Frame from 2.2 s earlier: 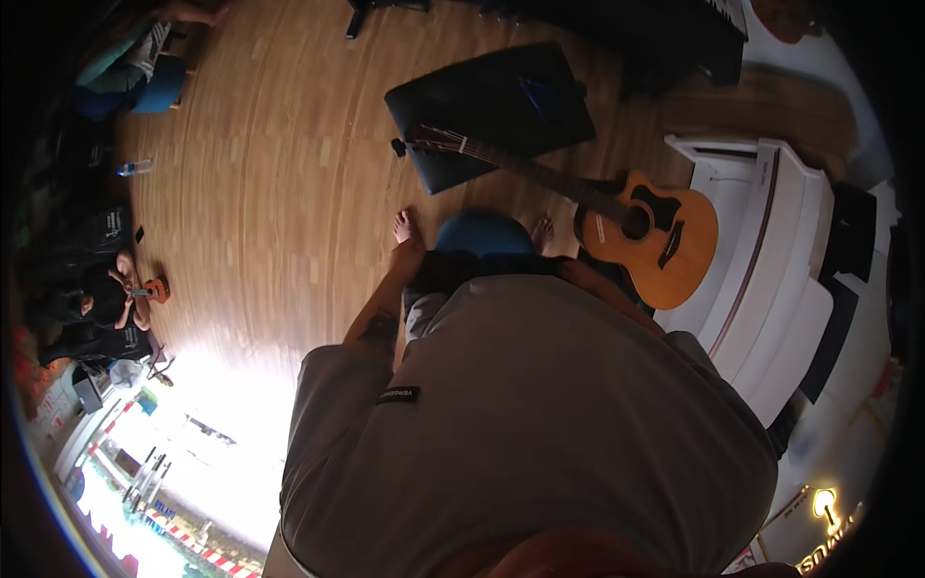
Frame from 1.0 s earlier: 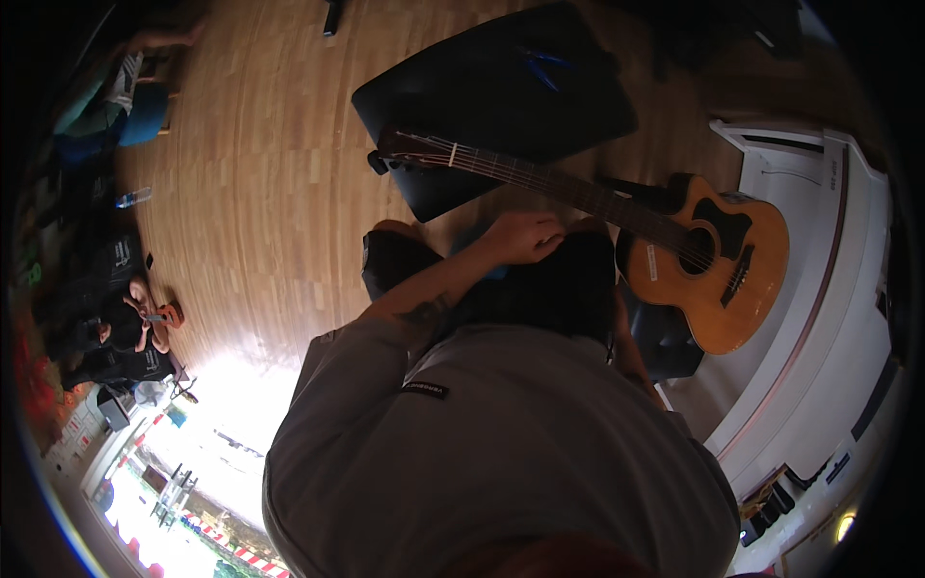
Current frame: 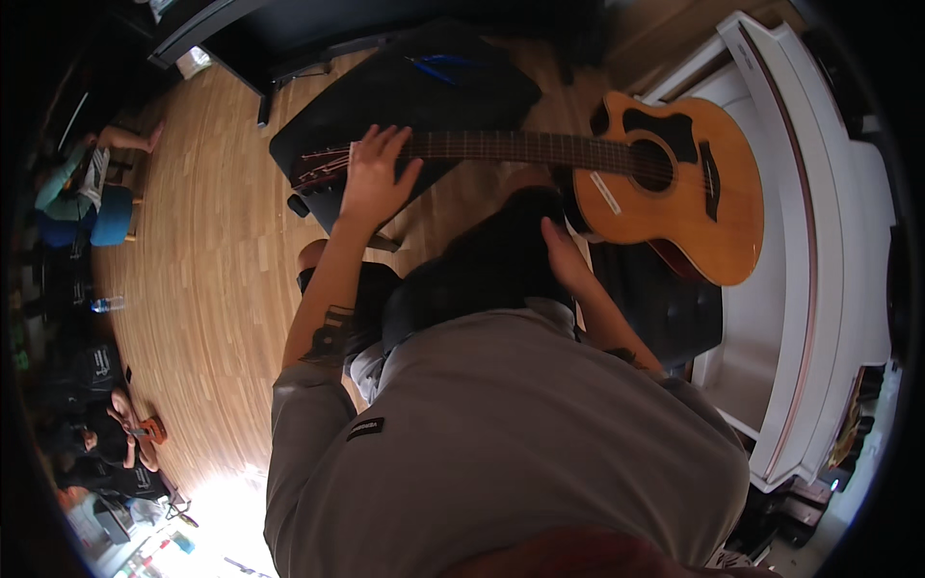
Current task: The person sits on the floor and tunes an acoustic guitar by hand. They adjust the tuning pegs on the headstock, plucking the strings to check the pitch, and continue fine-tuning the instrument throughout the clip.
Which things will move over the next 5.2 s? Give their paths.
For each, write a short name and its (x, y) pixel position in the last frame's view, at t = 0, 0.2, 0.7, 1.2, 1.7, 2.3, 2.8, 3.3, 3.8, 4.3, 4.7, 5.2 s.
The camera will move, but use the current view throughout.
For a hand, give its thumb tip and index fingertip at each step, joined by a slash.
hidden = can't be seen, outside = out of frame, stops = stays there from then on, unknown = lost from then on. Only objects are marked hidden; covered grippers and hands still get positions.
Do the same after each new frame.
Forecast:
acoustic guitar: (624, 159) (624, 159) (614, 158) (594, 158) (587, 154) (594, 165) (593, 177) (537, 198) (540, 203) (540, 206) (474, 220) (488, 215)
left hand: (414, 161)/(407, 128) (402, 161)/(393, 131) (272, 185)/(277, 178) (317, 201)/(315, 198) (279, 199)/(284, 183) (291, 214)/(302, 203) (320, 197)/(329, 191) (324, 221)/(338, 218) (337, 232)/(355, 235) (293, 256)/(314, 222) (286, 262)/(304, 225) (283, 262)/(308, 224)
right hand: (547, 220)/(539, 222) (524, 221)/(503, 235) (430, 170)/(420, 136) (421, 162)/(424, 137) (431, 168)/(432, 146) (477, 190)/(477, 171) (490, 198)/(490, 183) (402, 240)/(400, 218) (400, 259)/(392, 231) (382, 270)/(376, 237) (353, 213)/(357, 203) (358, 221)/(361, 226)

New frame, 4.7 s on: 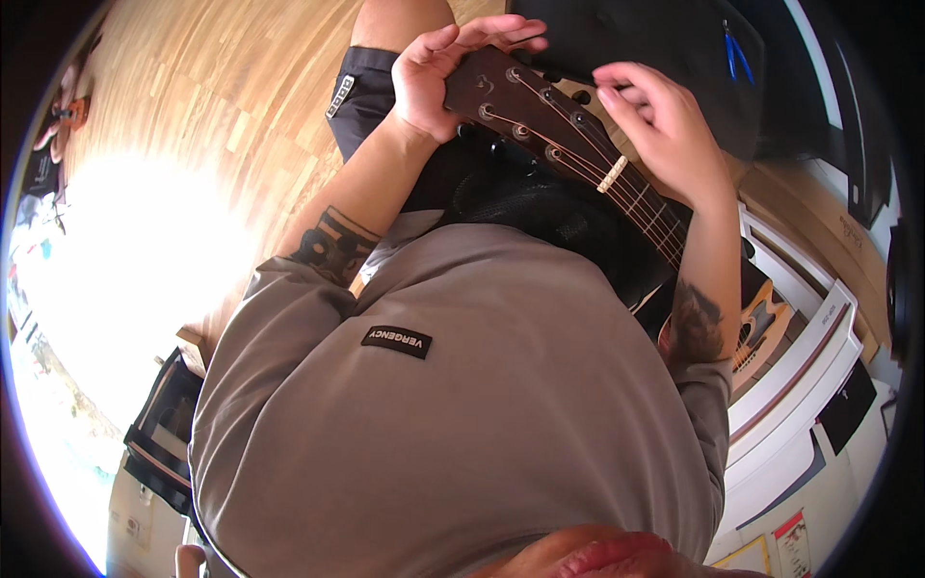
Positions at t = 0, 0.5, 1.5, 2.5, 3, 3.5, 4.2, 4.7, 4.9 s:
right hand: (603, 91)/(602, 78) (579, 90)/(566, 91) (589, 89)/(570, 79) (579, 98)/(563, 95) (567, 93)/(569, 103) (557, 85)/(555, 95) (581, 89)/(571, 90) (581, 101)/(568, 97) (583, 90)/(574, 89)

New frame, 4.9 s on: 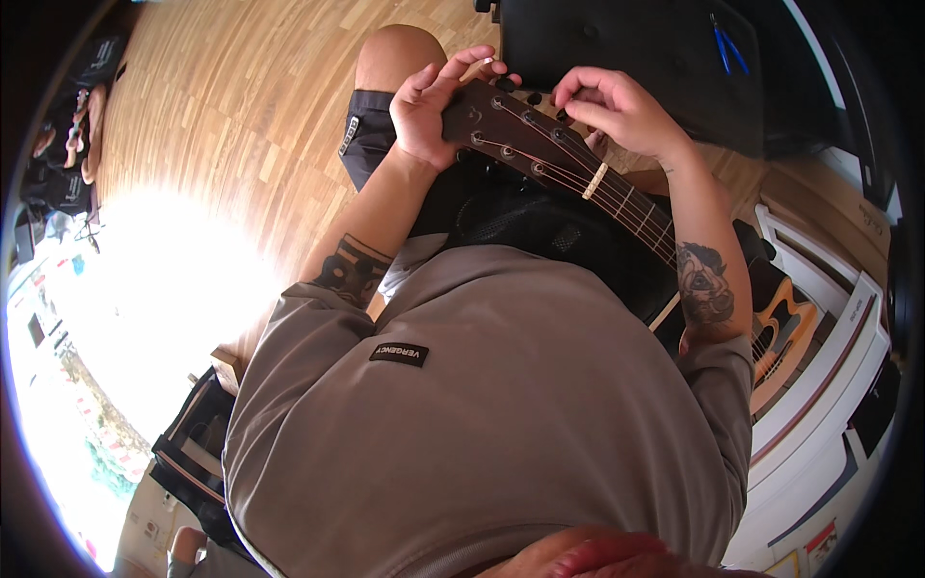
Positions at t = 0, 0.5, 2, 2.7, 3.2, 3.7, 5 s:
right hand: (569, 105)/(561, 106) (565, 116)/(553, 113) (547, 106)/(558, 118) (553, 111)/(546, 108) (559, 112)/(549, 111) (571, 102)/(553, 107) (551, 107)/(548, 108)

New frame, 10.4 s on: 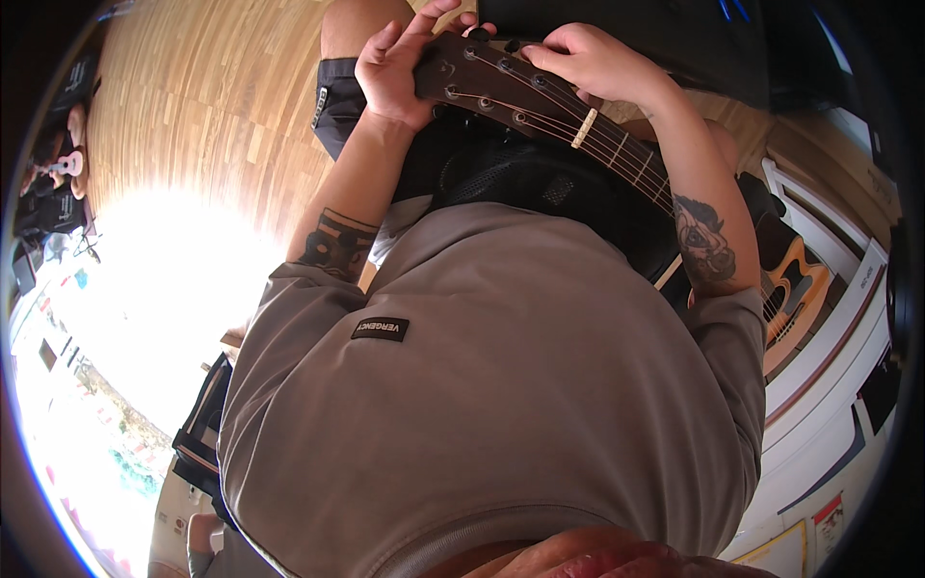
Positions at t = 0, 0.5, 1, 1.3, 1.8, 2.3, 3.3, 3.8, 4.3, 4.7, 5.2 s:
right hand: (523, 53)/(542, 71) (527, 54)/(544, 69) (534, 59)/(533, 64) (540, 62)/(535, 59) (556, 58)/(538, 55) (556, 62)/(545, 53) (534, 47)/(550, 63) (532, 54)/(529, 57) (556, 60)/(525, 54) (560, 56)/(543, 55) (538, 55)/(526, 57)

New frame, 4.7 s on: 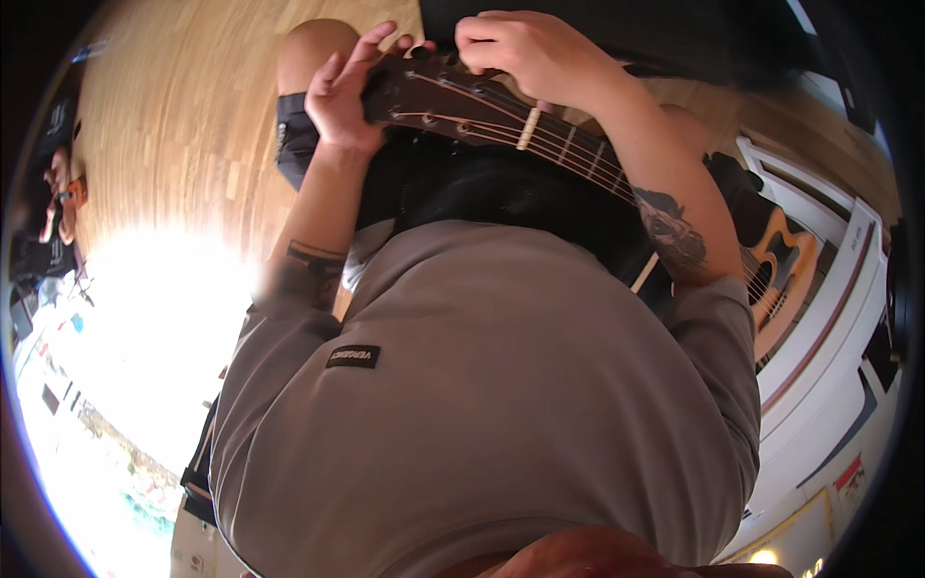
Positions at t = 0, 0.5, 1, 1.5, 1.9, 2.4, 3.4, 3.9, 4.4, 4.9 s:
right hand: (503, 61)/(485, 64) (481, 64)/(472, 68) (464, 60)/(472, 73) (470, 75)/(473, 79) (471, 76)/(474, 78) (490, 80)/(474, 77) (461, 66)/(483, 69) (485, 64)/(474, 65) (460, 61)/(479, 69) (484, 69)/(470, 70)

